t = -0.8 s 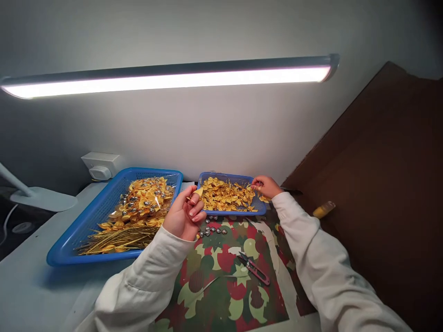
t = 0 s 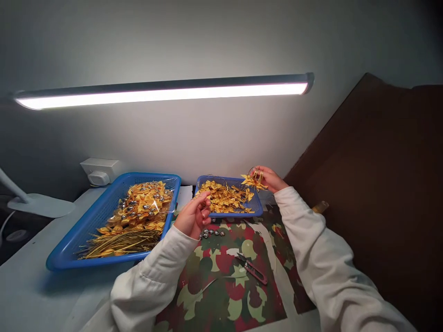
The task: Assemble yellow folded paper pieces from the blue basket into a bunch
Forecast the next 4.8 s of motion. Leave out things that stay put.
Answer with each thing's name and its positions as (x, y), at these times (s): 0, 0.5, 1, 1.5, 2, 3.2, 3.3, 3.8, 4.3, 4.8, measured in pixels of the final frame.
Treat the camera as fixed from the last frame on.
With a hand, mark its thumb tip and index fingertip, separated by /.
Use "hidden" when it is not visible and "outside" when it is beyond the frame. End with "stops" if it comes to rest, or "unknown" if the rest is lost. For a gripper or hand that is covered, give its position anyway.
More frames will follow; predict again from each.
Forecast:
bunch of yellow folded paper pieces: (204, 199) (221, 211) (222, 218) (231, 228) (231, 241) (228, 245) (228, 245) (228, 247) (229, 241) (230, 240)
small cluster of yellow paper pieces: (253, 181) (241, 202) (262, 205) hidden hidden hidden hidden hidden hidden hidden
small cluster of yellow paper pieces: hidden hidden hidden hidden hidden hidden hidden (243, 187) (250, 181) (247, 197)
left hand: (207, 194)/(210, 192) (229, 211)/(226, 207) (222, 203)/(219, 211) (239, 238)/(228, 225) (234, 240)/(227, 232) (234, 241)/(226, 236) (234, 241)/(227, 236) (234, 243)/(227, 236) (238, 233)/(227, 230) (240, 233)/(227, 230)
right hand: (253, 171)/(253, 174) (237, 185)/(237, 191) (271, 186)/(266, 194) (235, 222)/(234, 221) (236, 232)/(237, 231) (243, 182)/(242, 181) (244, 181)/(243, 182) (245, 178)/(246, 178) (249, 168)/(250, 169) (246, 193)/(247, 190)

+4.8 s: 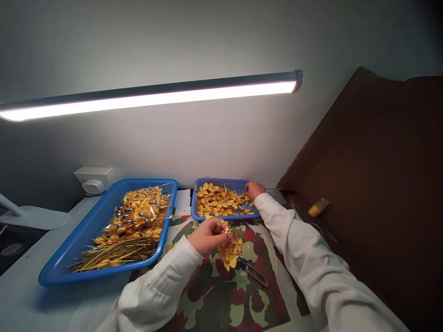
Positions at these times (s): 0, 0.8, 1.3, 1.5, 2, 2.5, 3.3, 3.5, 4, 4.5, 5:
bunch of yellow folded paper pieces: (228, 245) (223, 228) (221, 229) (226, 223) (193, 200) (127, 193) (129, 191) (128, 192) (128, 191) (131, 190) (133, 190)
small cluster of yellow paper pieces: hidden hidden hidden hidden hidden hidden hidden hidden (202, 194) (211, 189) (214, 198)
left hand: (238, 238)/(225, 234) (228, 215)/(226, 219) (235, 222)/(232, 228) (228, 218)/(228, 225) (185, 200)/(189, 199) (127, 192)/(123, 192) (129, 192)/(126, 195) (128, 191)/(125, 195) (128, 192)/(125, 196) (131, 191)/(127, 196) (134, 191)/(131, 197)
right hand: (245, 194)/(246, 192) (224, 218)/(228, 220) (231, 232)/(231, 235) (232, 237)/(232, 238) (232, 194)/(231, 192) (209, 182)/(209, 179) (197, 197)/(195, 189) (197, 193)/(198, 192) (199, 186)/(198, 184) (209, 176)/(211, 175) (207, 184)/(211, 183)

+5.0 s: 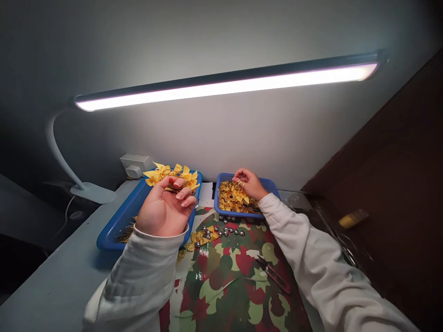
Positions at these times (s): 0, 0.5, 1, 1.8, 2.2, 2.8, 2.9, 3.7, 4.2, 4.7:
bunch of yellow folded paper pieces: (172, 177) (172, 178) (226, 192) (256, 226) (205, 252) (178, 286) (182, 278) (195, 185) (187, 183) (187, 184)
small cluster of yellow paper pieces: (238, 193) (227, 200) (248, 197) hidden hidden hidden hidden hidden hidden hidden
thin gold twist tie: (226, 286) (226, 286) (226, 286) (229, 288) (231, 289) (203, 281) (212, 283) (244, 279) stops
left hand: (172, 179)/(171, 183) (171, 179)/(170, 183) (227, 197)/(234, 195) (258, 227)/(260, 232) (197, 254)/(195, 261) (173, 284)/(172, 287) (177, 278)/(175, 283) (184, 189)/(189, 186) (178, 186)/(180, 181) (177, 186)/(181, 182)
right hand: (233, 178)/(236, 178) (223, 194)/(226, 193) (244, 184)/(251, 188) (267, 251)/(264, 244) (240, 294)/(238, 283) (211, 289)/(212, 290) (219, 285)/(219, 288) (237, 203)/(239, 200) (248, 185)/(246, 186) (258, 172)/(257, 174)

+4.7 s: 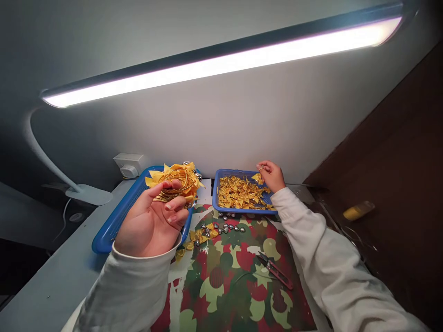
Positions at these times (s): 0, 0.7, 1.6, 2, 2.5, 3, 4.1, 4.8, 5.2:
bunch of yellow folded paper pieces: (176, 184) (175, 182) (175, 182) (173, 182) (172, 182) (204, 187) (205, 187) (222, 209) (225, 209)
small cluster of yellow paper pieces: (258, 178) (246, 183) (253, 190) (249, 190) (253, 185) (262, 194) (256, 178) (249, 215) hidden
left hand: (166, 186)/(168, 182) (164, 185)/(169, 183) (165, 186)/(167, 184) (163, 185)/(163, 182) (162, 187)/(161, 183) (209, 189)/(210, 191) (208, 188)/(208, 191) (242, 216)/(235, 212) (252, 226)/(239, 218)
right hand: (256, 166)/(256, 168) (243, 171)/(247, 173) (243, 181)/(253, 184) (239, 181)/(246, 183) (246, 176)/(248, 177) (262, 182)/(262, 183) (257, 169)/(259, 172) (239, 209)/(237, 207) (239, 210)/(235, 202)

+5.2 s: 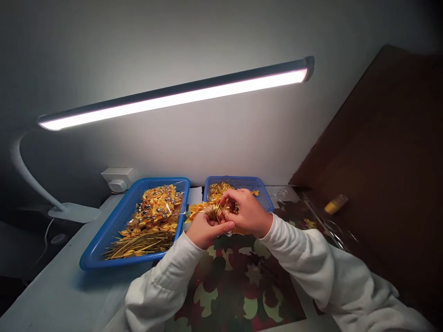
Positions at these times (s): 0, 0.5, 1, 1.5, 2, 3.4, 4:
bunch of yellow folded paper pieces: (213, 212) (222, 219) (240, 237) (237, 233) (234, 231) (240, 247) (241, 248)
left hand: (237, 225)/(227, 220) (236, 237)/(229, 234) (244, 240)/(238, 241) (256, 255)/(240, 241) (247, 241)/(236, 238) (244, 254)/(245, 251) (244, 255)/(242, 253)
right hand: (227, 212)/(223, 205) (239, 227)/(233, 220) (250, 243)/(253, 240) (251, 238)/(250, 231) (250, 239)/(249, 233) (253, 188)/(255, 183) (256, 188)/(260, 176)

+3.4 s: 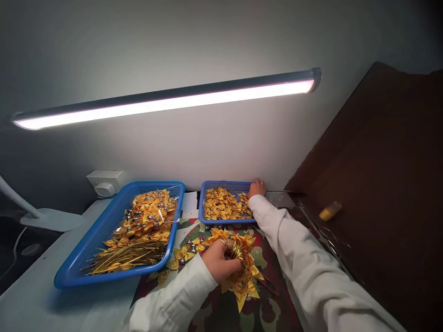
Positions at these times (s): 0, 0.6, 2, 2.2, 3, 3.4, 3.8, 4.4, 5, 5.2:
small cluster of yellow paper pieces: hidden hidden (251, 202) (253, 200) (243, 192) (237, 191) (234, 194) (223, 193) stops
right hand: (250, 193)/(252, 189) (252, 193)/(257, 181) (259, 195)/(258, 187) (262, 193)/(259, 190) (245, 188)/(240, 182) (242, 186)/(234, 183) (236, 185)/(233, 186) (225, 185)/(224, 182) (222, 185)/(220, 182) (224, 186)/(220, 182)

